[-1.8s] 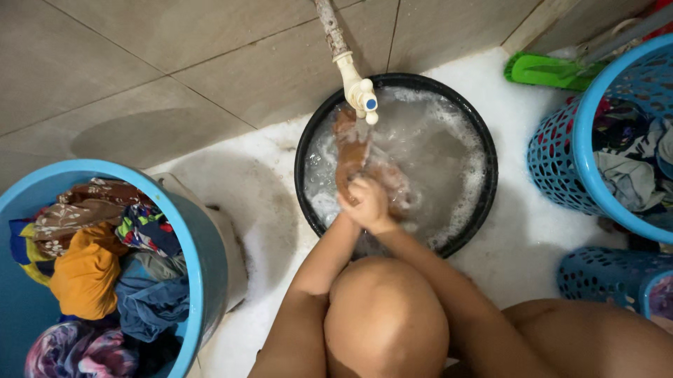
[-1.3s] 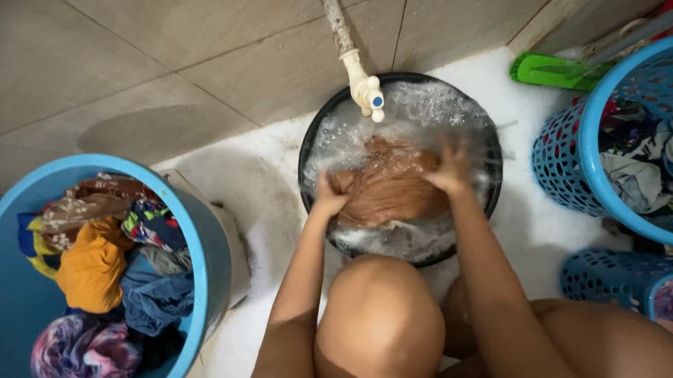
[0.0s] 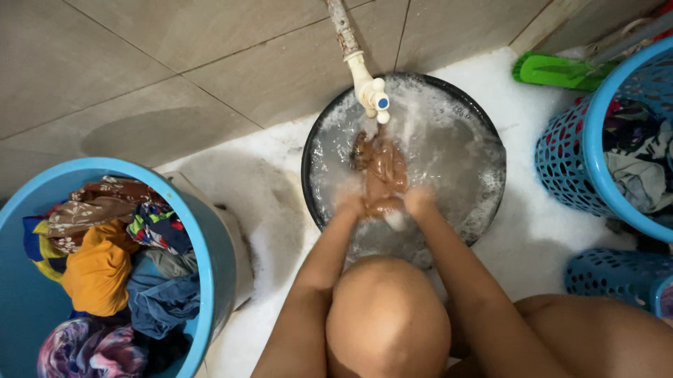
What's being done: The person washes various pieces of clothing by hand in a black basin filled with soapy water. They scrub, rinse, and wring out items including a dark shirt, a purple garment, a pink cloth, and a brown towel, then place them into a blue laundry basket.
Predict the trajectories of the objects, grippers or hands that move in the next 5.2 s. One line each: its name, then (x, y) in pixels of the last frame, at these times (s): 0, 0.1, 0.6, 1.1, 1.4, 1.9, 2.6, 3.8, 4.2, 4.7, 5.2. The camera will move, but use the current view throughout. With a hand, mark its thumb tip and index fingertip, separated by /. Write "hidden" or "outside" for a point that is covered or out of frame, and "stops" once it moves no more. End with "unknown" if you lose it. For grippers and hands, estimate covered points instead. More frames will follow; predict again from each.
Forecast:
brown garment: (381, 173) (382, 174) (409, 168) (443, 198) (433, 149) (422, 193) (497, 165) (653, 174) stops
purple tie-dye garment: (668, 301) (668, 301) (668, 301) (668, 301) (668, 301) (668, 301) (668, 301) (672, 283) outside (463, 170) (397, 147)
left hand: (372, 207)/(357, 180) (374, 207)/(358, 188) (384, 166)/(375, 158) (472, 227)/(473, 183) (436, 126)/(445, 116) (475, 162)/(478, 163) (485, 150)/(490, 161) outside/(672, 267) outside (423, 194)/(424, 178) (371, 183)/(361, 168)
right hand: (400, 191)/(409, 180) (400, 188)/(408, 177) (431, 184)/(423, 159) (442, 168)/(410, 166) (486, 156)/(460, 143) (426, 246)/(430, 239) (560, 194)/(532, 181) (620, 273)/(649, 265) outside (498, 140)/(483, 131) (410, 184)/(406, 169)

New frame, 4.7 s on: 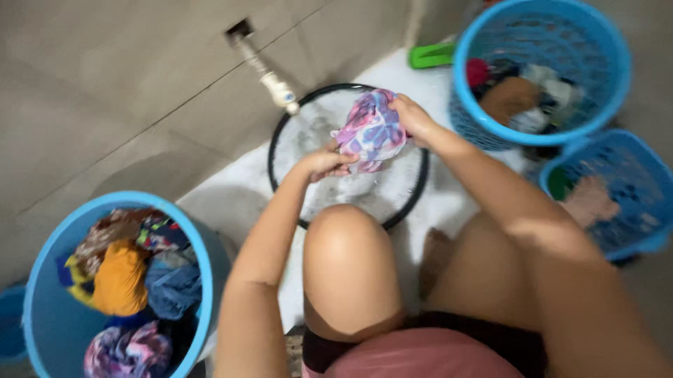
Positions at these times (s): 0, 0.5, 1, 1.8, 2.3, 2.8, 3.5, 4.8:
purple tie-dye garment: (371, 130) (336, 138) (329, 156) (318, 143) (345, 187) (321, 136) (336, 168) (332, 165)
left hand: (353, 159)/(353, 149) (329, 175)/(320, 167) (312, 157)/(314, 151) (268, 149)/(260, 136) (329, 185)/(324, 178) (282, 180)/(281, 134) (307, 156)/(293, 143) (309, 150)/(296, 153)
right hand: (392, 105)/(383, 103) (357, 165)/(350, 154) (352, 154)/(350, 154) (375, 103)/(372, 104) (368, 172)/(368, 162) (404, 122)/(384, 99) (367, 148)/(368, 128) (364, 136)/(384, 117)

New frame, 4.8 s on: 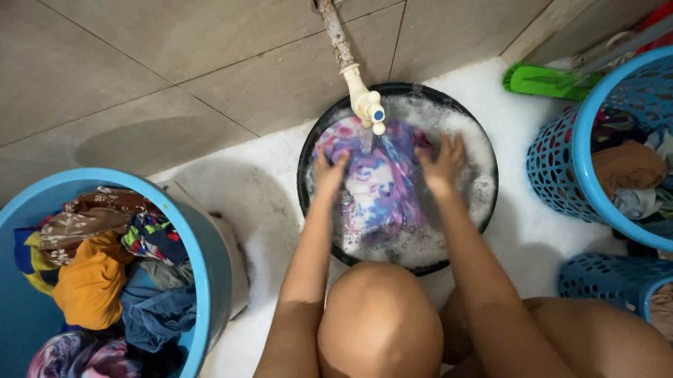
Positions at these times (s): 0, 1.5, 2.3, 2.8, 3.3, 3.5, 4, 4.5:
purple tie-dye garment: (373, 181) (365, 163) (377, 169) (386, 166) (387, 159) (389, 172) (382, 180) (392, 170)
left hand: (346, 151)/(328, 146) (378, 170)/(386, 172) (369, 176)/(364, 171) (382, 163)/(390, 164) (366, 201)/(349, 177) (369, 186)/(359, 175) (349, 189)/(374, 166) (375, 171)/(376, 151)
right hand: (416, 151)/(445, 133) (342, 204)/(347, 197) (365, 197)/(367, 180) (390, 160)/(400, 170) (397, 211)/(404, 179) (397, 216)/(401, 182) (400, 158)/(403, 135) (424, 165)/(408, 143)

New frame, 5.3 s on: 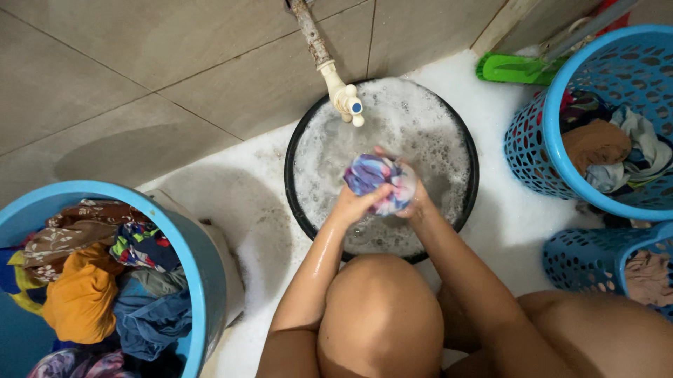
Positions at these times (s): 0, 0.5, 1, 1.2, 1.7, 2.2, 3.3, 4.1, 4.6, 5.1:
purple tie-dye garment: (377, 183) (353, 142) (361, 153) (375, 161) (396, 184) (574, 117) (603, 89) stops
pale pink cloth: (649, 278) (649, 278) (649, 278) (649, 278) (649, 278) (649, 278) (629, 270) outside (394, 157) (375, 145)
dark green cloth: hidden hidden hidden hidden (658, 303) hidden outside hidden (375, 198) (321, 174)
left hand: (382, 185)/(379, 169) (341, 122)/(327, 101) (345, 137)/(344, 127) (371, 142)/(373, 137) (427, 160)/(430, 171) (572, 145)/(545, 146) (656, 252)/(644, 237) (628, 146)/(578, 152) (352, 156)/(327, 149) (349, 188)/(348, 175)
right hand: (392, 179)/(373, 149) (377, 134)/(360, 133) (377, 137)/(373, 138) (376, 158)/(382, 147) (411, 220)/(405, 205) (665, 163)/(630, 143) (577, 247)/(612, 238) (644, 196)/(638, 172) (397, 153)/(393, 134) (391, 196)/(387, 184)

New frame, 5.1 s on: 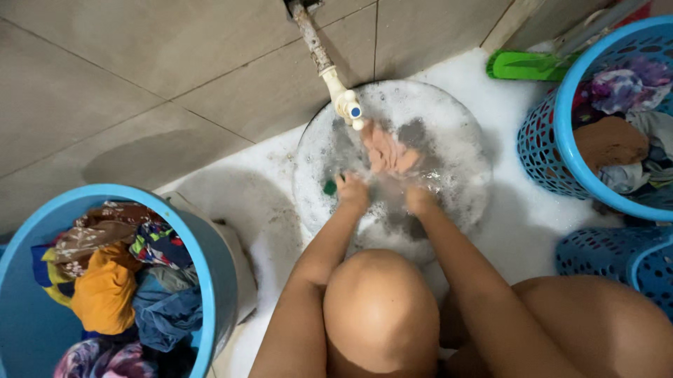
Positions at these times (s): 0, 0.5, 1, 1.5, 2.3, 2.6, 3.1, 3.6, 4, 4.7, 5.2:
pale pink cloth: (389, 153) (394, 167) (376, 160) (381, 180) (380, 180) (362, 177) (387, 174) (370, 180) (380, 174) (375, 155) (380, 158)
dark green cloth: (332, 187) (358, 222) stops
left hand: (364, 195)/(363, 182) (374, 172)/(378, 160) (356, 178)/(350, 172) (378, 179)/(388, 179) (380, 153)/(385, 154) (371, 151)/(380, 153) (355, 171)/(349, 167) (373, 162)/(382, 157) (350, 150)/(358, 152) (383, 162)/(388, 157) (346, 165)/(330, 146)
right hand: (407, 203)/(402, 190) (422, 156)/(427, 149) (407, 174)/(411, 155) (392, 167)/(386, 158) (377, 186)/(378, 171) (345, 191)/(352, 167) (411, 172)/(431, 135) (333, 196)/(332, 189) (406, 141)/(412, 139) (341, 193)/(351, 187) (445, 144)/(440, 144)

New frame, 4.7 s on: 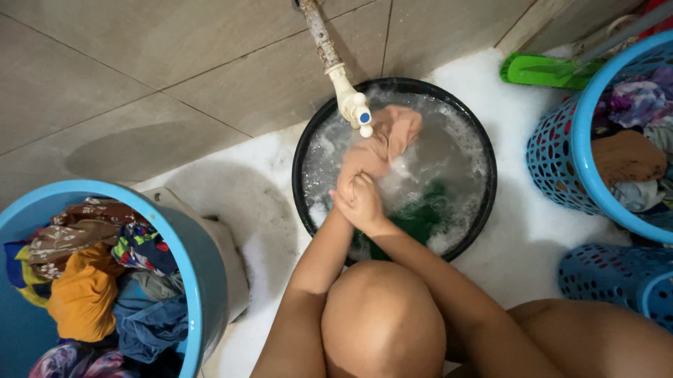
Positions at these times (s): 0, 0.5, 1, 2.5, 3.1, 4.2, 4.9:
pale pink cloth: (376, 150) (382, 154) (384, 150) (399, 199) (379, 174) (379, 179) (350, 149)
left hand: (382, 156)/(387, 151) (343, 158)/(327, 136) (371, 205)/(366, 196) (351, 242)/(362, 228) (330, 152)/(336, 136) (353, 136)/(355, 134) (373, 147)/(379, 144)
right hand: (338, 189)/(348, 183) (450, 142)/(444, 142) (382, 170)/(375, 163) (445, 183)/(434, 171) (414, 129)/(418, 122) (394, 134)/(402, 132) (358, 161)/(360, 154)

